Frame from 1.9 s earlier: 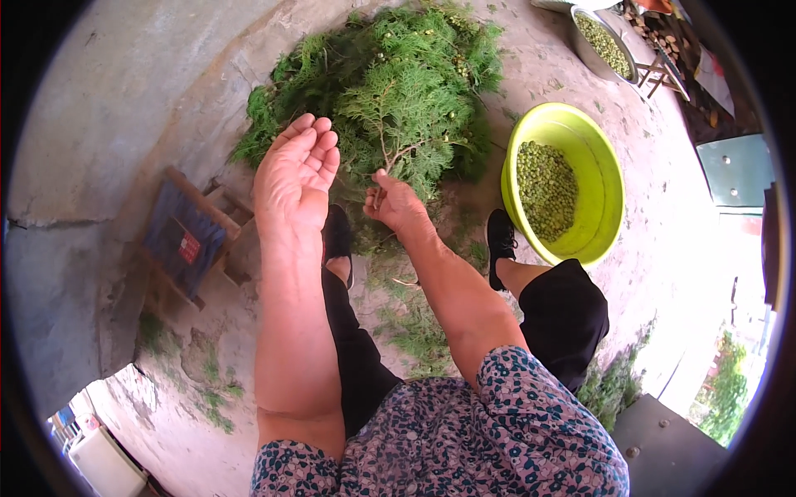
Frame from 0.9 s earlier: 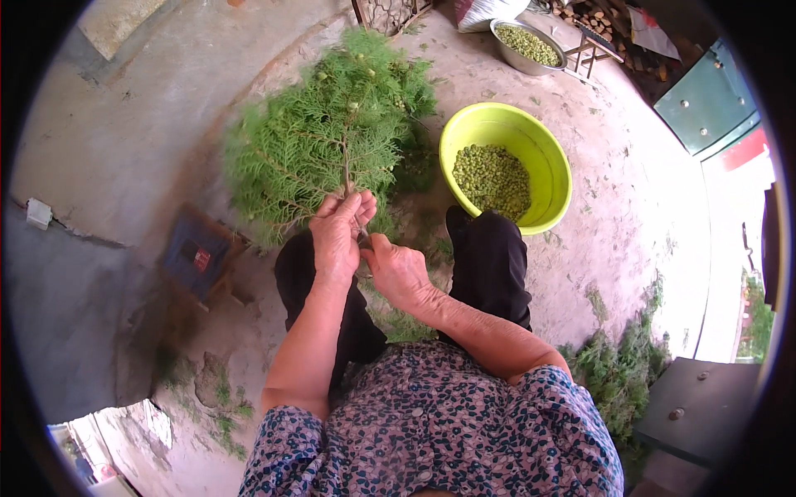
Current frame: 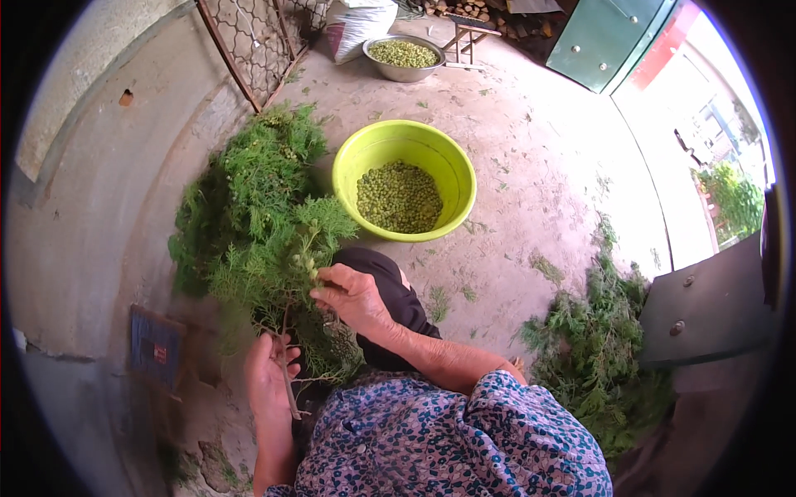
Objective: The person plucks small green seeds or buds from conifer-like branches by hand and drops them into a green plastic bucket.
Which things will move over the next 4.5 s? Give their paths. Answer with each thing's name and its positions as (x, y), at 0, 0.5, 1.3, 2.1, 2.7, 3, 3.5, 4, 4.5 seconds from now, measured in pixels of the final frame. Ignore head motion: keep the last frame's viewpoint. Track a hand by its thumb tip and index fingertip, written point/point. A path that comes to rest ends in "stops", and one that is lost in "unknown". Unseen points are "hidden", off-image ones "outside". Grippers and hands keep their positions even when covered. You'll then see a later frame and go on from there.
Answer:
left hand: (268, 341)/(272, 335) (237, 332)/(227, 341) (301, 307)/(300, 303) (302, 309)/(304, 312) (289, 306)/(296, 311) (295, 307)/(298, 313) (297, 314)/(298, 308) (294, 318)/(295, 314) (300, 313)/(300, 309)
right hand: (313, 294)/(315, 281) (294, 322)/(290, 306) (298, 300)/(295, 286) (303, 294)/(301, 298) (314, 271)/(309, 273) (303, 288)/(298, 284) (294, 287)/(294, 302) (300, 284)/(296, 297) (296, 285)/(301, 300)

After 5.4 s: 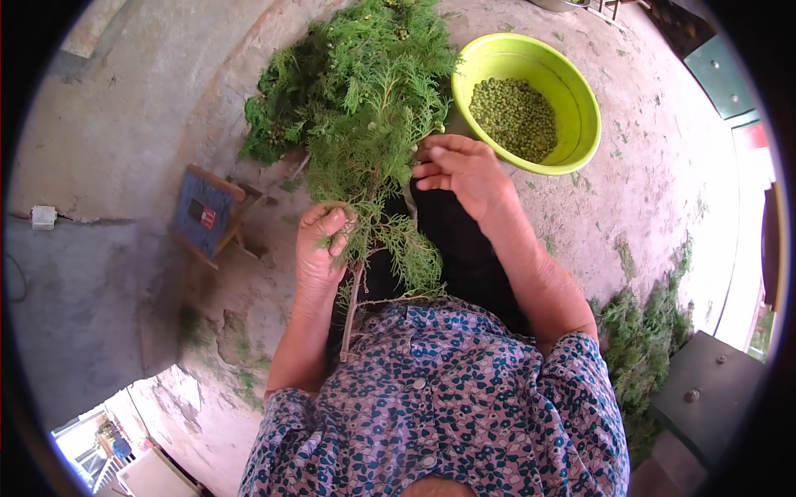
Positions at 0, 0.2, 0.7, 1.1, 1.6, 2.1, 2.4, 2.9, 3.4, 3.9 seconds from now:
left hand: (340, 212)/(346, 210) (345, 211)/(349, 211) (354, 200)/(341, 174) (380, 188)/(375, 169) (386, 188)/(382, 181) (377, 188)/(373, 187) (369, 185)/(363, 182) (378, 189)/(370, 170) (382, 187)/(375, 165) (385, 182)/(375, 187)
right hand: (441, 143)/(431, 137) (414, 146)/(407, 136) (387, 167)/(385, 158) (389, 176)/(392, 168) (388, 177)/(390, 174) (413, 142)/(405, 140) (387, 186)/(386, 174) (387, 184)/(385, 189) (384, 183)/(385, 179) (431, 139)/(420, 142)

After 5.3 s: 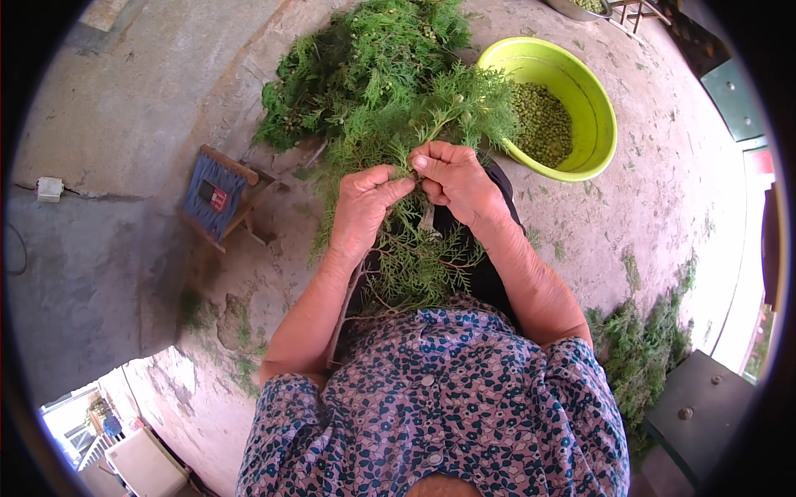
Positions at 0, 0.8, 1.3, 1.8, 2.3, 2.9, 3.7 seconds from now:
green conifer branch with woody stem: (402, 180) (399, 179) (403, 180) (399, 187) (394, 184) (378, 141) (390, 152)
left hand: (413, 180)/(402, 190) (392, 178)/(394, 172) (378, 178)/(378, 179) (404, 200)/(391, 187) (394, 210)/(387, 186) (379, 175)/(367, 159) (392, 185)/(389, 170)
right hand: (415, 161)/(411, 164) (458, 131)/(447, 134) (598, 106)/(592, 95) (460, 158)/(456, 149) (451, 169)/(454, 160) (508, 86)/(502, 82) (480, 111)/(478, 106)

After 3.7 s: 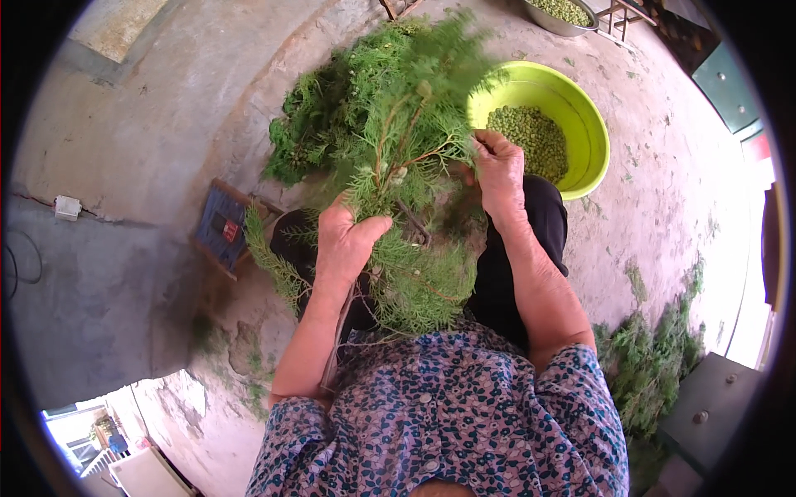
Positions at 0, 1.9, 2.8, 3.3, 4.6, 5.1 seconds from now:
green conifer branch with woody stem: (382, 189) (379, 198) (384, 207) (373, 204) (364, 215) (373, 209)
left hand: (384, 219)/(381, 205) (404, 204)/(398, 191) (394, 219)/(393, 204) (383, 218)/(381, 199) (360, 226)/(365, 219) (395, 217)/(388, 201)
right hand: (464, 144)/(462, 139) (405, 193)/(399, 183) (410, 172)/(402, 168) (425, 164)/(416, 164) (443, 153)/(435, 161) (395, 206)/(394, 197)

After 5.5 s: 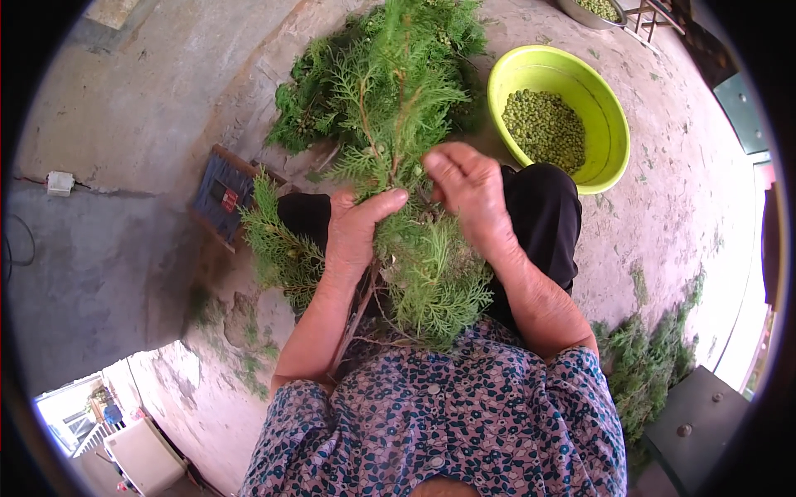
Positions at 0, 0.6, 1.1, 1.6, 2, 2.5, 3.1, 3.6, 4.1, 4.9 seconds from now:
green conifer branch with woody stem: (388, 186) (328, 192) (332, 192) (326, 200) (315, 204) (313, 206) (312, 205) (327, 207) (308, 212) (335, 220)
left hand: (401, 196)/(399, 180) (314, 187)/(331, 202) (326, 165)/(347, 179) (312, 175)/(330, 199) (298, 176)/(310, 196) (295, 176)/(309, 195) (296, 176)/(307, 198) (315, 176)/(331, 198) (289, 186)/(300, 201) (319, 194)/(330, 207)
right hand: (430, 162)/(426, 165) (556, 112)/(543, 105) (426, 170)/(428, 156) (486, 124)/(479, 130) (457, 150)/(445, 144) (423, 178)/(415, 161) (425, 161)/(415, 171) (438, 153)/(438, 163) (475, 134)/(473, 135) (434, 153)/(431, 167)

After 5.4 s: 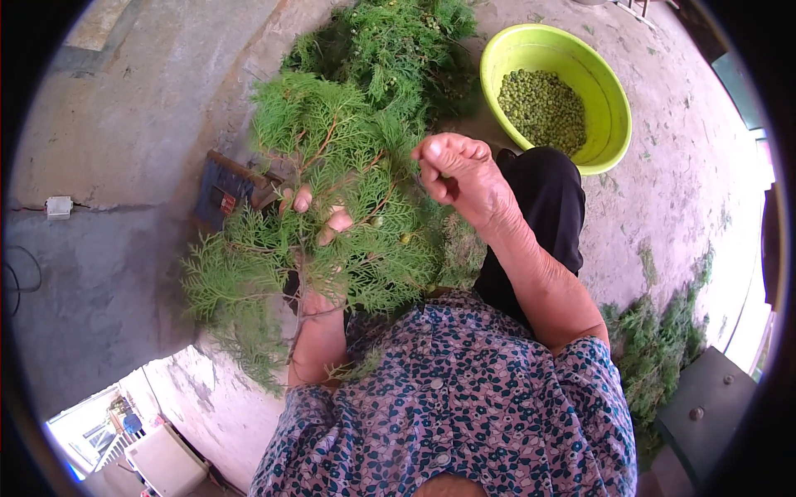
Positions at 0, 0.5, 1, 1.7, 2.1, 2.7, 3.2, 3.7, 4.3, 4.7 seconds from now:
green conifer branch with woody stem: (307, 217) (310, 217) (335, 214) (322, 216) (351, 217) (360, 207) (353, 204) (316, 210) (318, 205) (362, 200)
handful of small green seed cones: hidden hidden hidden (436, 171) (418, 205) (434, 159) (426, 163) (471, 141) (482, 147) (471, 144)
left hand: (283, 185)/(292, 208) (288, 195)/(304, 211) (324, 184)/(341, 206) (314, 198)/(340, 187) (347, 202)/(363, 186) (353, 198)/(369, 186) (351, 192)/(362, 177) (305, 176)/(320, 176) (302, 168)/(319, 175) (363, 174)/(373, 164)
right hand: (430, 143)/(421, 158) (419, 155)/(411, 161) (417, 146)/(412, 150) (431, 132)/(407, 142) (387, 166)/(370, 171) (442, 125)/(417, 133) (433, 135)/(411, 143) (480, 117)/(462, 123) (490, 114)/(465, 122) (476, 123)/(454, 114)

